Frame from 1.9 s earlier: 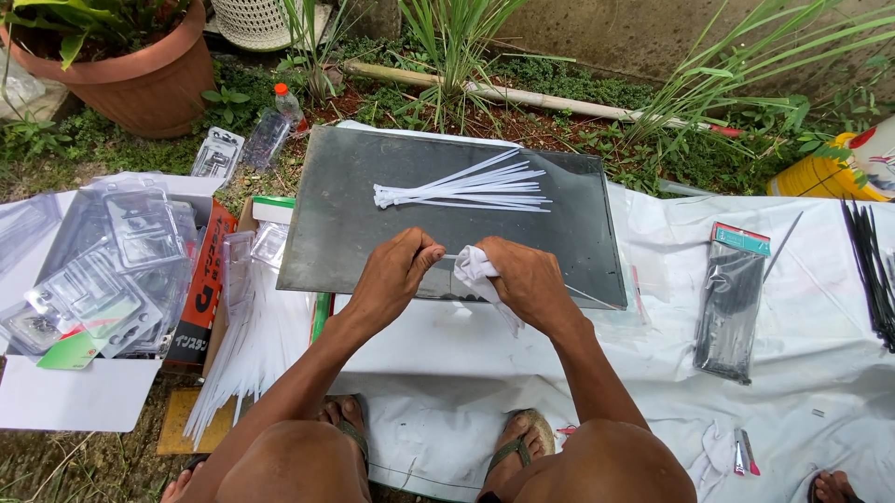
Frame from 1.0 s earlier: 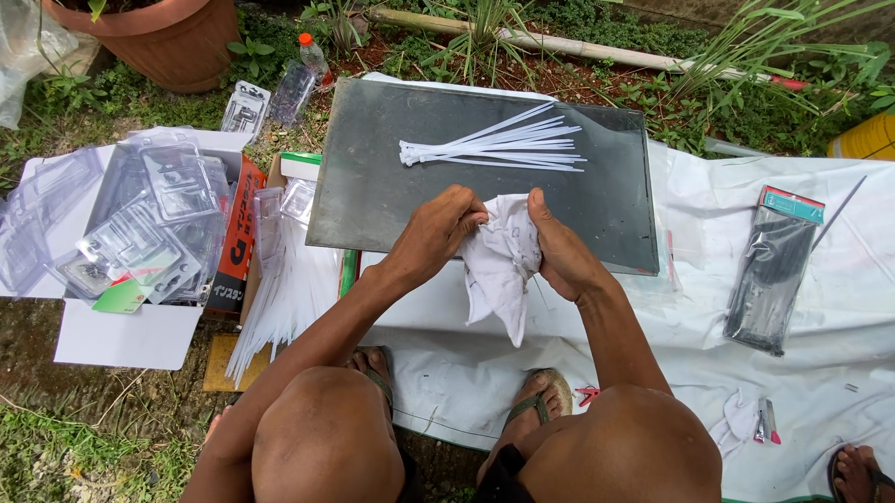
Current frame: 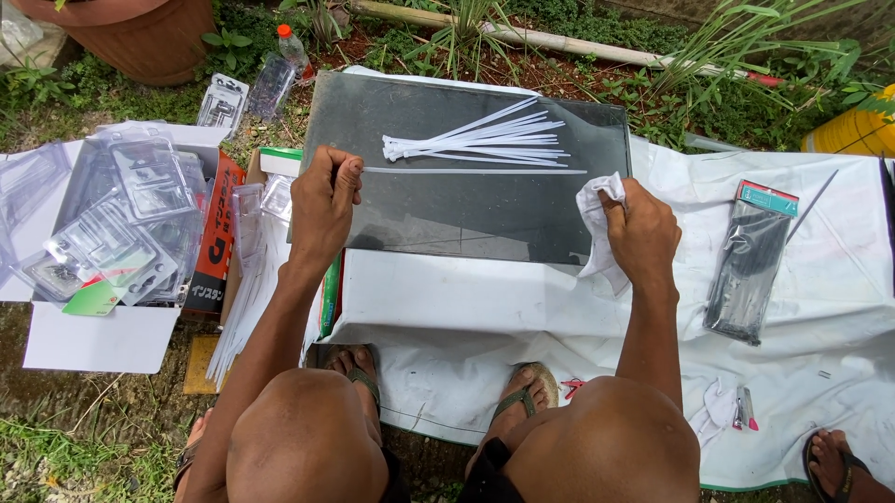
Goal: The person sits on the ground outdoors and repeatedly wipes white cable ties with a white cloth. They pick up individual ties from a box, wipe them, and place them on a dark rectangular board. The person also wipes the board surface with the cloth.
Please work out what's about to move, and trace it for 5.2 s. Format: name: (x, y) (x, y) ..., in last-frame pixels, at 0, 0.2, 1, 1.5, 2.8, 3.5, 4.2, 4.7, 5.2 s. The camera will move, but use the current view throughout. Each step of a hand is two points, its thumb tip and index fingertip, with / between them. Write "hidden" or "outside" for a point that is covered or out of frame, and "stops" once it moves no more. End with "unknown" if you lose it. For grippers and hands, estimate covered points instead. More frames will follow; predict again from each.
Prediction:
white cloth: (598, 226) (608, 185) (500, 240) (580, 211) (534, 221) stops
white cable tie: (473, 170) (494, 183) (468, 226) (476, 194) (478, 158) stops
left hand: (352, 156)/(356, 173) (412, 176)/(409, 185) (456, 218)/(456, 217) (388, 186)/(384, 183) (405, 157)/(402, 147) (388, 160)/(390, 128) (294, 266)/(281, 259) (293, 261)/(280, 247) (266, 260)/(269, 261)
right hand: (608, 193)/(613, 205) (636, 163)/(632, 173) (484, 236)/(497, 244) (572, 215)/(582, 221) (532, 229)/(543, 232) stops

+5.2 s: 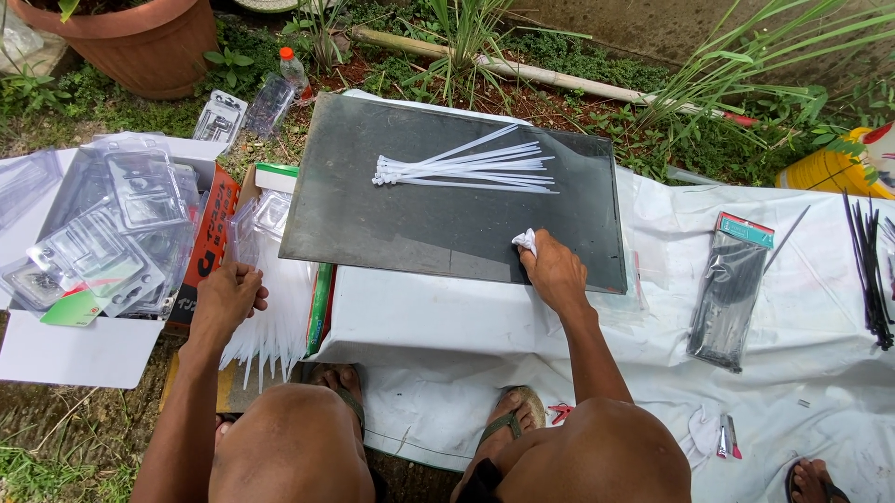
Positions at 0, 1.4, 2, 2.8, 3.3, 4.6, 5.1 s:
white cloth: (524, 242) (471, 244) (500, 269) (507, 272) (532, 205) (492, 264) (510, 264)
white cable tie: (236, 258) (453, 254) (524, 301) (512, 270) (494, 244) (479, 248) (487, 245)
left hand: (256, 274)/(259, 275) (420, 282)/(431, 286) (454, 242)/(461, 228) (438, 234)/(434, 232) (426, 239)/(422, 239) (422, 237)/(421, 242) (418, 234)/(416, 238)
right hand: (524, 250)/(534, 254) (505, 228)/(477, 227) (490, 235)/(488, 248) (490, 260)/(500, 272) (530, 203)/(531, 201) (487, 253)/(487, 252) (507, 257)/(507, 256)

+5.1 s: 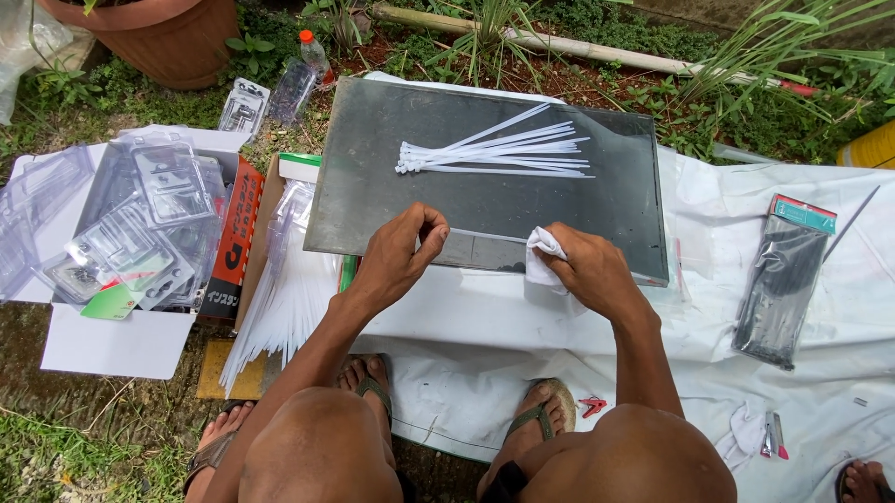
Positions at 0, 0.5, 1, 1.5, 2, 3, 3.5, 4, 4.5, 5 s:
white cloth: (543, 260) (534, 206) (497, 269) (525, 252) (593, 243) (506, 295) (585, 277) (651, 256) (508, 267) (622, 258)
white cable tie: (517, 240) (559, 259) (528, 249) (500, 240) (503, 215) (519, 225) (527, 230) (536, 215) (547, 218) (548, 225)
left hand: (444, 229)/(442, 233) (483, 244)/(481, 249) (481, 250)/(476, 254) (476, 240)/(473, 245) (418, 216)/(416, 223) (474, 255)/(475, 256) (436, 233)/(436, 230) (429, 221)/(433, 217) (487, 255)/(490, 252) (461, 228)/(462, 224)
right hand: (540, 252)/(539, 251) (524, 232)/(522, 217) (490, 259)/(494, 262) (528, 240)/(531, 245) (604, 227)/(608, 229) (486, 255)/(491, 271) (582, 237)/(584, 248) (669, 224)/(677, 242) (504, 248)/(507, 257) (617, 231)/(622, 242)

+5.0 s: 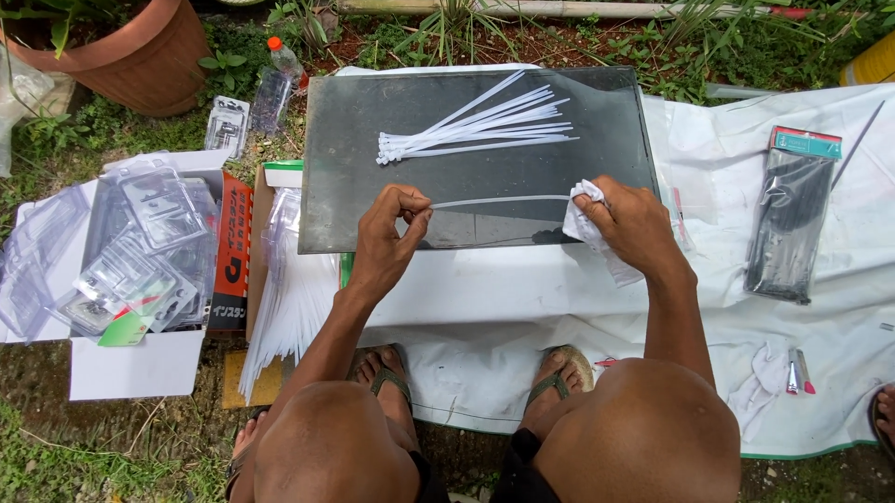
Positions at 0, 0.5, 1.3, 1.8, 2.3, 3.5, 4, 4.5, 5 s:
white cloth: (590, 224) (488, 188) (479, 246) (530, 231) (584, 221) (528, 214) stops
white cable tie: (515, 198) (540, 232) (497, 210) (471, 197) (453, 160) (470, 154) stops
white cable tie: hidden hidden hidden hidden hidden hidden hidden (273, 297) (291, 304)
left hand: (425, 211)/(425, 207) (462, 226)/(462, 222) (448, 225)/(446, 225) (370, 190)/(370, 194) (365, 163)/(361, 162) (293, 266)/(290, 265) (293, 279)/(284, 257) (284, 284)/(275, 271) (288, 291)/(291, 279)
right hand: (583, 197)/(590, 207) (476, 215)/(477, 201) (461, 228)/(462, 221) (523, 206)/(529, 203) (591, 187)/(600, 193) (521, 215)/(532, 220) stops

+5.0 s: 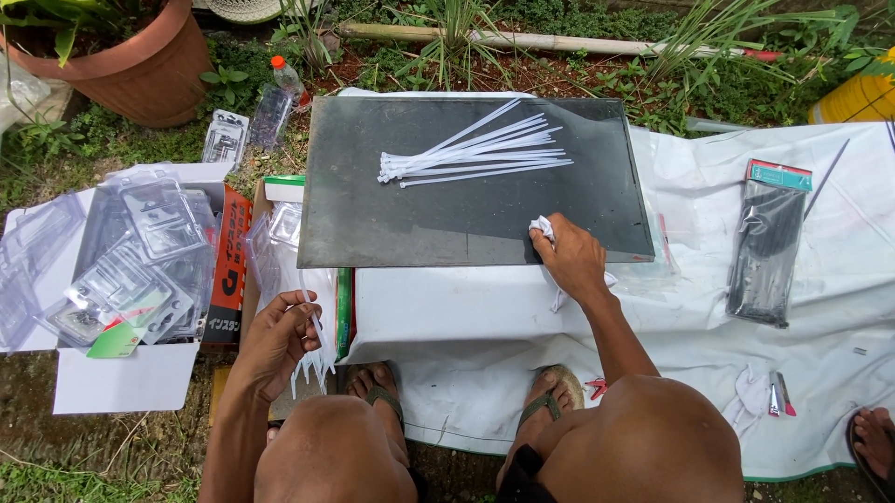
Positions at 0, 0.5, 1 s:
white cloth: (543, 231) (510, 268) (457, 271)
white cable tie: (315, 321) (423, 278) (477, 282)
left hand: (311, 309)/(314, 298) (443, 302)/(445, 300) (507, 318)/(501, 326)
right hand: (534, 229)/(545, 235) (514, 224)/(502, 237) (447, 251)/(447, 261)

